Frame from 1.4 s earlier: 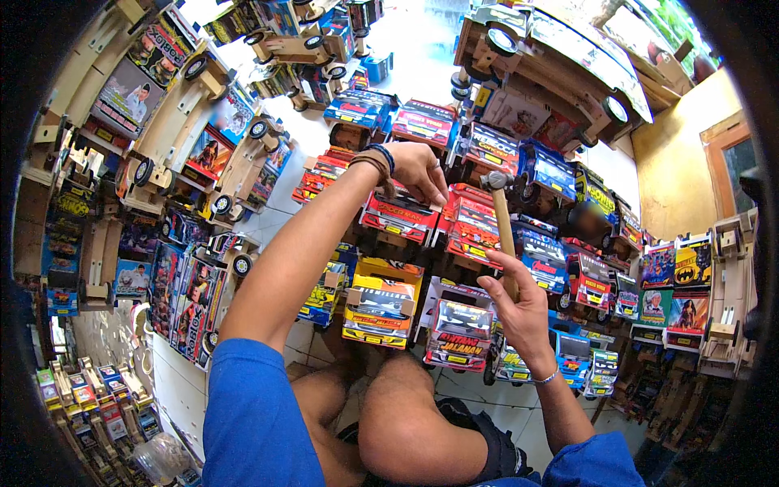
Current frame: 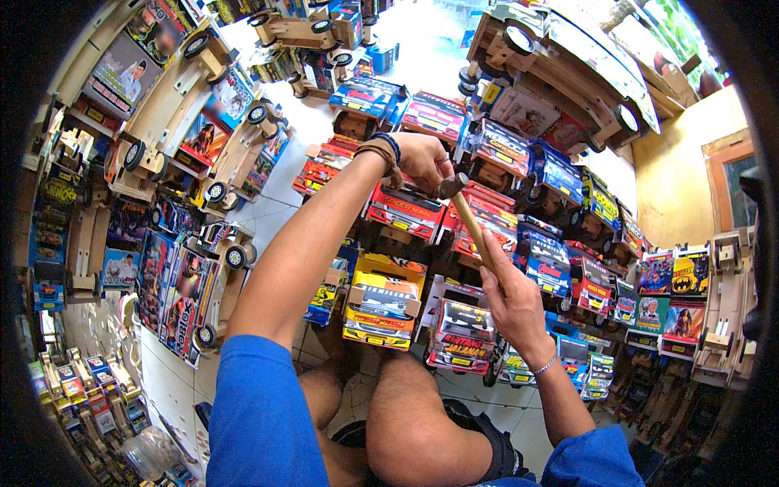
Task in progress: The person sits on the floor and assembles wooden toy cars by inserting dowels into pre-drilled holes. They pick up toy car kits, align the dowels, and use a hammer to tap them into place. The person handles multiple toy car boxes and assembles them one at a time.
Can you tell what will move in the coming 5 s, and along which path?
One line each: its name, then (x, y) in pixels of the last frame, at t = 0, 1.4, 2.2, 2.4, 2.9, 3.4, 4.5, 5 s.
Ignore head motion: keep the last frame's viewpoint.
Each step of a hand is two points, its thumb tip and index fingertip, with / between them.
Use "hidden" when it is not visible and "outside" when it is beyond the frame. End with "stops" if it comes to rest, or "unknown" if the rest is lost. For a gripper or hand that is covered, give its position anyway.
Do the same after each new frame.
wooden-handled hammer: (471, 224) (462, 221) (453, 226) (463, 221) (511, 226) (242, 485) (252, 473) (251, 474)
left hand: (442, 193)/(447, 192) (447, 198)/(447, 194) (451, 199)/(449, 194) (446, 197)/(447, 191) (449, 180)/(439, 169) (266, 427)/(276, 418) (307, 425)/(305, 420) (292, 422)/(284, 415)
right hand: (485, 275)/(493, 230) (476, 278)/(480, 233) (477, 279)/(473, 235) (481, 278)/(481, 234) (507, 291)/(532, 240) (297, 481)/(265, 473) (279, 466)/(255, 458) (276, 465)/(255, 457)

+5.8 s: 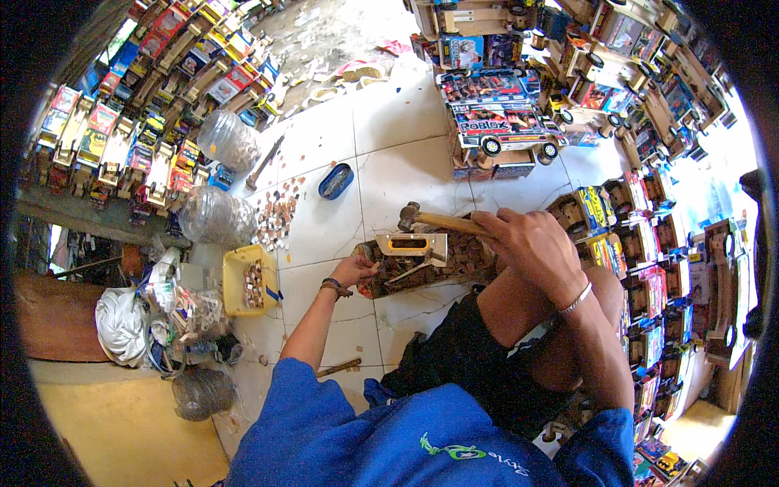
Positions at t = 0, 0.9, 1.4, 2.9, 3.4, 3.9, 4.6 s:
wooden-handled hammer: (447, 222) (612, 157) (688, 222) (682, 227) (678, 213) stops
small wooden piece: (375, 265) (581, 197) (664, 209) (666, 202) hidden hidden hidden
left hand: (375, 271)/(369, 267) (563, 202)/(569, 179) (662, 190)/(660, 198) (669, 200)/(666, 197) stops
right hand: (493, 240)/(487, 220) (591, 209)/(582, 206) (671, 220)/(661, 219) (676, 242)/(677, 246) (670, 233)/(684, 219) stops

